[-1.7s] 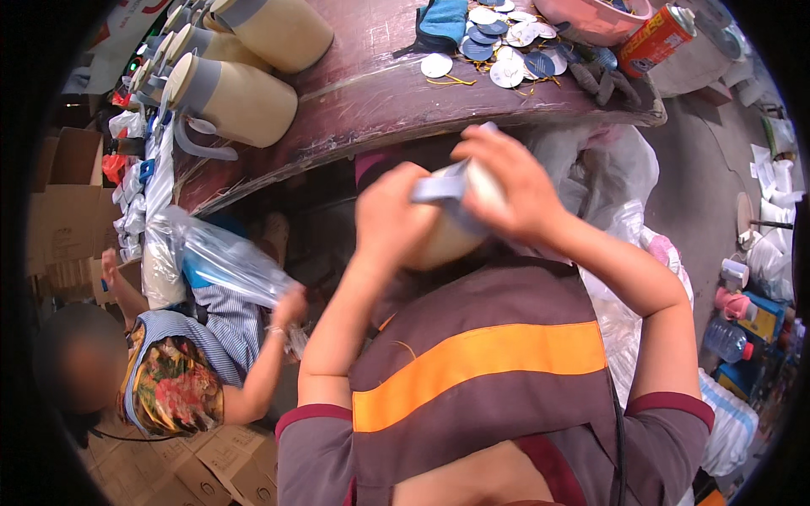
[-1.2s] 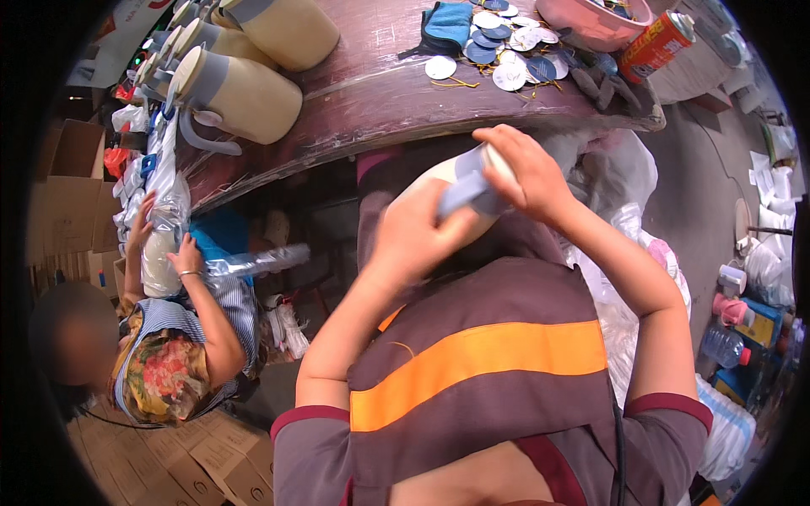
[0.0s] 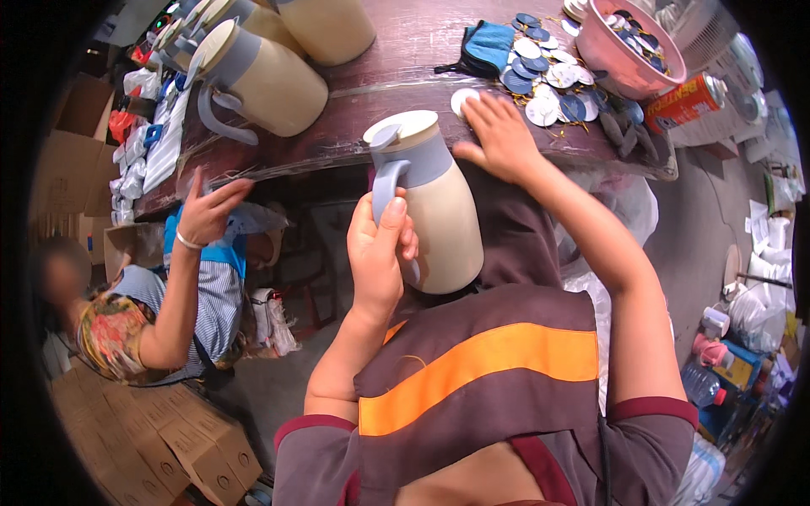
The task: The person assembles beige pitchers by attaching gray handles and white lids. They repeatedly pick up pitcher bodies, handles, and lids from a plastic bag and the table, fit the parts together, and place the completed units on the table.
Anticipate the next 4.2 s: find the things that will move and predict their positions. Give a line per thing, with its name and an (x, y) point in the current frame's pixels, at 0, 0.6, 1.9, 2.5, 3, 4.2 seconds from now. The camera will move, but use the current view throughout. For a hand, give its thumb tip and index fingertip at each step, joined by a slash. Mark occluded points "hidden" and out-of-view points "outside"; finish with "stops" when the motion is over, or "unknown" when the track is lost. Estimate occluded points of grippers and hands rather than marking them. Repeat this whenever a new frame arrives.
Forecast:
beige pitcher with gray handle: (430, 209) (452, 204) (453, 206) (446, 229) (264, 123) (233, 86)
white pitcher lid with gray lever: (400, 128) (440, 124) (436, 127) (449, 151) (202, 72) (185, 53)
round blue and white hang tag: (464, 101) (471, 194) (481, 146) (496, 215) hidden hidden
left hand: (401, 198)/(409, 193) (433, 189)/(446, 186) (453, 196)/(445, 176) (419, 212)/(412, 182) (207, 144)/(196, 132) (433, 198)/(434, 196)
right hand: (465, 141)/(471, 102) (484, 188)/(480, 182) (479, 134)/(469, 120) (503, 201)/(494, 194) (483, 234)/(478, 213) (560, 332)/(565, 327)

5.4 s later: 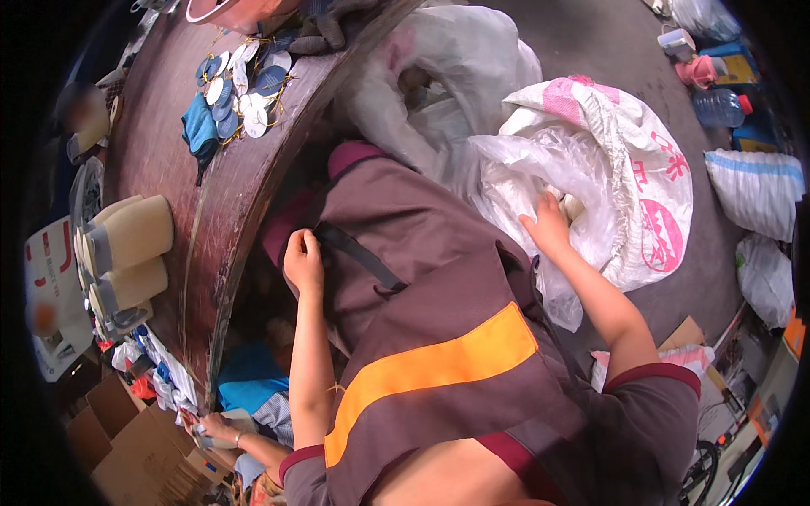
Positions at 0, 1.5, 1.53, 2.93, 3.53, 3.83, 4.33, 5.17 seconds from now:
translucent plastic bag of lids: (437, 91) (418, 120) (417, 122) (522, 123) (517, 126) (507, 122) (496, 126) (479, 126)
left hand: (309, 232)/(310, 231) (330, 167)/(319, 146) (330, 168)/(319, 146) (525, 243)/(531, 229) (520, 219)/(513, 206) (457, 174)/(445, 160) (406, 162)/(396, 143) (437, 152)/(399, 121)
right hand: (522, 216)/(537, 195) (491, 148)/(504, 145) (492, 143)/(502, 142) (521, 99)/(535, 107) (528, 119)/(536, 119) (522, 107)/(526, 108) (519, 137)/(522, 131) (523, 87)/(511, 79)

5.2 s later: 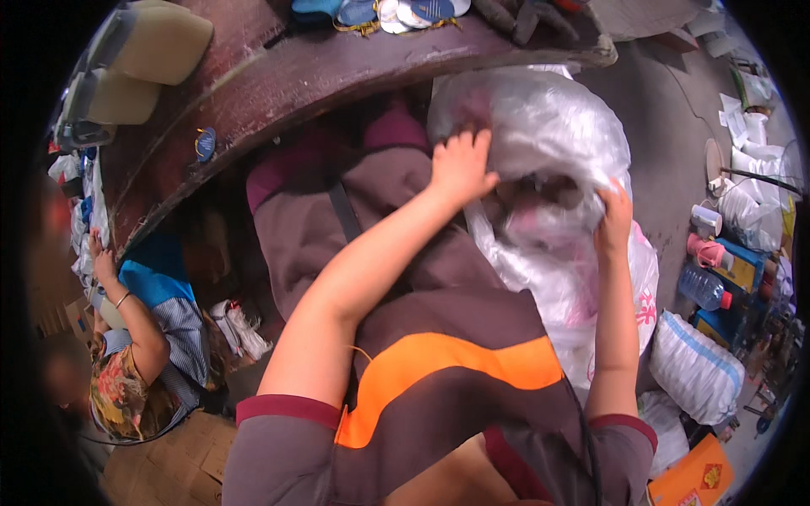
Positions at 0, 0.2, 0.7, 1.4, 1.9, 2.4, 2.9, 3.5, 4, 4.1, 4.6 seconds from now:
translucent plastic bag of lids: (538, 183) (559, 173) (627, 216) (534, 310) (434, 264) (401, 248) (279, 266) (316, 256) (336, 242) (349, 233) (324, 229)
left hand: (492, 178)/(484, 130) (508, 183)/(509, 138) (615, 173)/(620, 173) (211, 379)/(282, 291) (171, 264)/(175, 187) (318, 261)/(325, 221) (175, 329)/(188, 316) (262, 268)/(251, 250) (249, 314)/(238, 313) (233, 302)/(222, 302) (206, 246)/(195, 222)
right hand: (602, 188)/(596, 174) (632, 220)/(627, 192) (750, 245)/(752, 222) (661, 115)/(671, 58) (418, 169)/(427, 159) (323, 281)/(303, 248) (345, 114)/(318, 90) (310, 109)/(315, 97) (470, 60)/(470, 58) (496, 91)/(496, 90) (411, 235)/(393, 168)

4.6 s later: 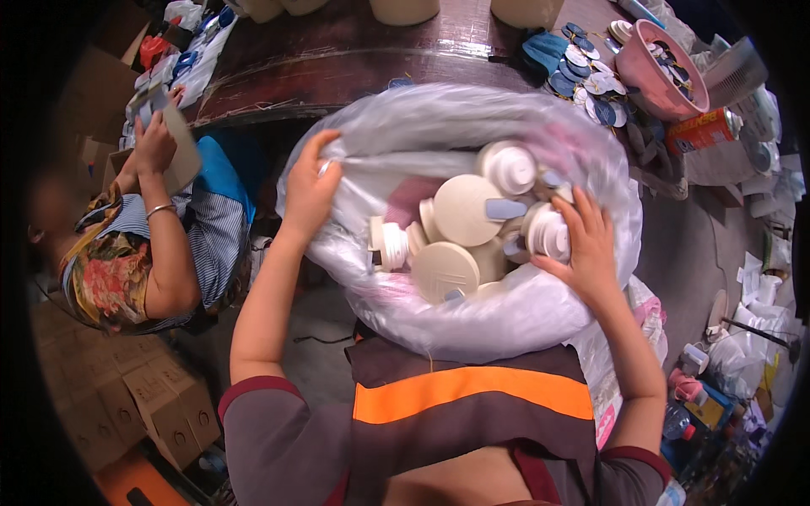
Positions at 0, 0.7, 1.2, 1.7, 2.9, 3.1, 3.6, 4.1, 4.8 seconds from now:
translucent plastic bag of lids: (462, 221) (455, 207) (440, 188) (467, 217) stops
beige pitcher with gray handle: (526, 11) (526, 11) outside (480, 36) (448, 194) (432, 220) (415, 150) (384, 142) (409, 265)
white pitcher lid with gray lever: hidden hidden hidden hidden (568, 182) (553, 257) (530, 152) (551, 137) (505, 343)
left hand: (339, 170)/(341, 143) (486, 191)/(472, 135) (492, 193)/(482, 151) (368, 21)/outside (407, 160)/(418, 135) (413, 166)/(430, 142) (393, 141)/(396, 115) (426, 197)/(439, 174) (442, 166)/(449, 143)
right hand: (543, 256)/(560, 203) (545, 180)/(558, 142) outside (571, 79)/(591, 66) (537, 232)/(577, 153) (512, 303)/(513, 261) (523, 207)/(545, 121) (531, 171)/(530, 113) (505, 400)/(465, 349)

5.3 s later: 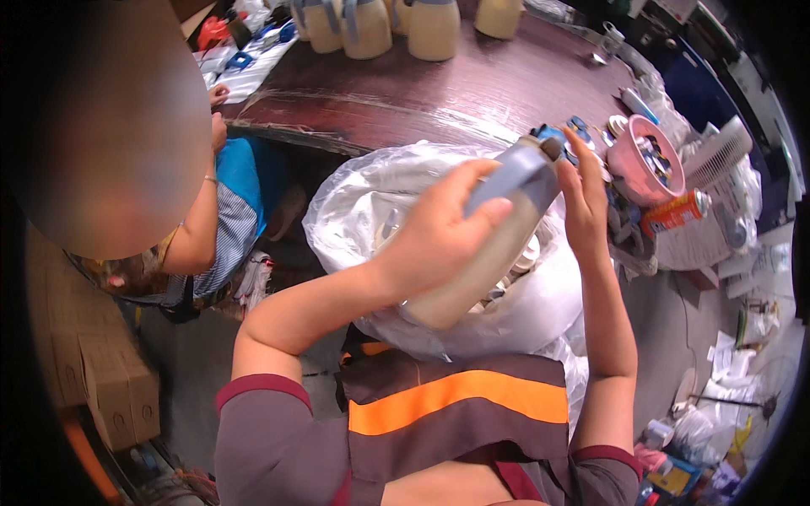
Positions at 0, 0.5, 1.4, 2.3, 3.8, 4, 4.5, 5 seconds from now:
beige pitcher with gray handle: (481, 240) (453, 233) (453, 233) (453, 233) (453, 233) (453, 233) (452, 229) (453, 196)
white pitcher lid with gray lever: (547, 145) (475, 126) (475, 126) (475, 126) hidden hidden hidden (483, 86)
round blue and white hang tag: hidden (426, 151) hidden (522, 215) (538, 193) (523, 165) (516, 140) (413, 94)
left hand: (506, 208)/(504, 178) (423, 183)/(421, 183) (431, 154)/(423, 152) (517, 195)/(526, 204) (495, 139)/(510, 144) (504, 153)/(522, 143) (507, 131)/(525, 123) (407, 82)/(412, 78)
right hand: (561, 168)/(557, 141) (500, 227)/(509, 210) (514, 227)/(524, 213) (508, 231)/(529, 184) (539, 181)/(522, 170) (539, 173)/(525, 158) (503, 175)/(489, 187) (498, 202)/(485, 190)

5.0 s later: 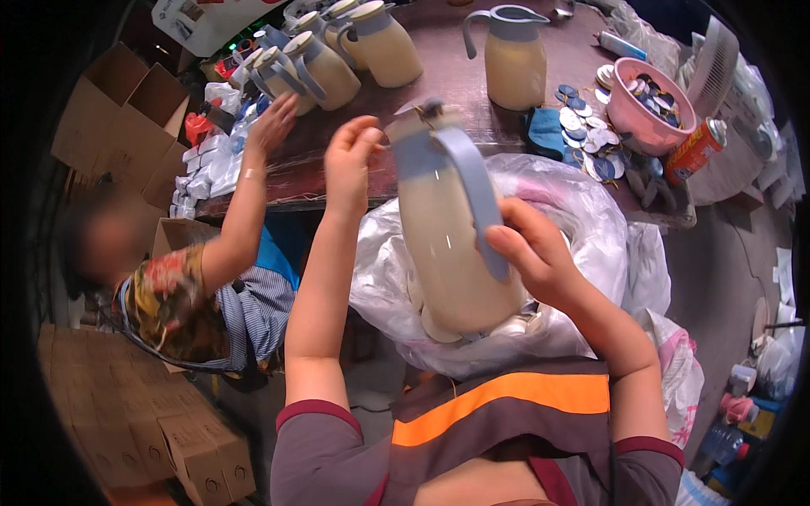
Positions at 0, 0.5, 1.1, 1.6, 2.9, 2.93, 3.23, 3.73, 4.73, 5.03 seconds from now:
beige pitcher with gray handle: (453, 225) (352, 135) (303, 115) (303, 115) (303, 115) (303, 115) (303, 115) (303, 115) hidden hidden
white pitcher lid with gray lever: (421, 120) (320, 87) (268, 84) (268, 84) (268, 84) (268, 84) (268, 84) (268, 84) hidden hidden
round blue and white hang tag: (383, 137) (303, 121) hidden hidden hidden hidden hidden hidden hidden hidden
beige pitcher with gray handle: (515, 61) (515, 61) (471, 66) (403, 267) (414, 262) (417, 254) (408, 303) (427, 230) (421, 283) (469, 214)
white pitcher lid with gray lever: hidden hidden hidden (482, 273) (515, 245) (516, 234) (494, 324) (508, 216) (494, 313) (553, 217)
left hand: (369, 130)/(374, 123) (350, 149)/(348, 149) (353, 150)/(332, 127) (353, 205)/(355, 197) (424, 190)/(434, 181) (423, 186)/(432, 176) (455, 232)/(467, 229) (408, 186)/(419, 164) (471, 213)/(486, 207) (442, 174)/(455, 145)
right hand: (486, 229)/(473, 217) (457, 114)/(454, 94) (480, 50)/(486, 35) (475, 291)/(460, 251) (495, 266)/(498, 214) (493, 254)/(500, 197) (488, 356)/(473, 364) (496, 251)/(519, 172) (522, 388)/(474, 376) (518, 252)/(536, 174)

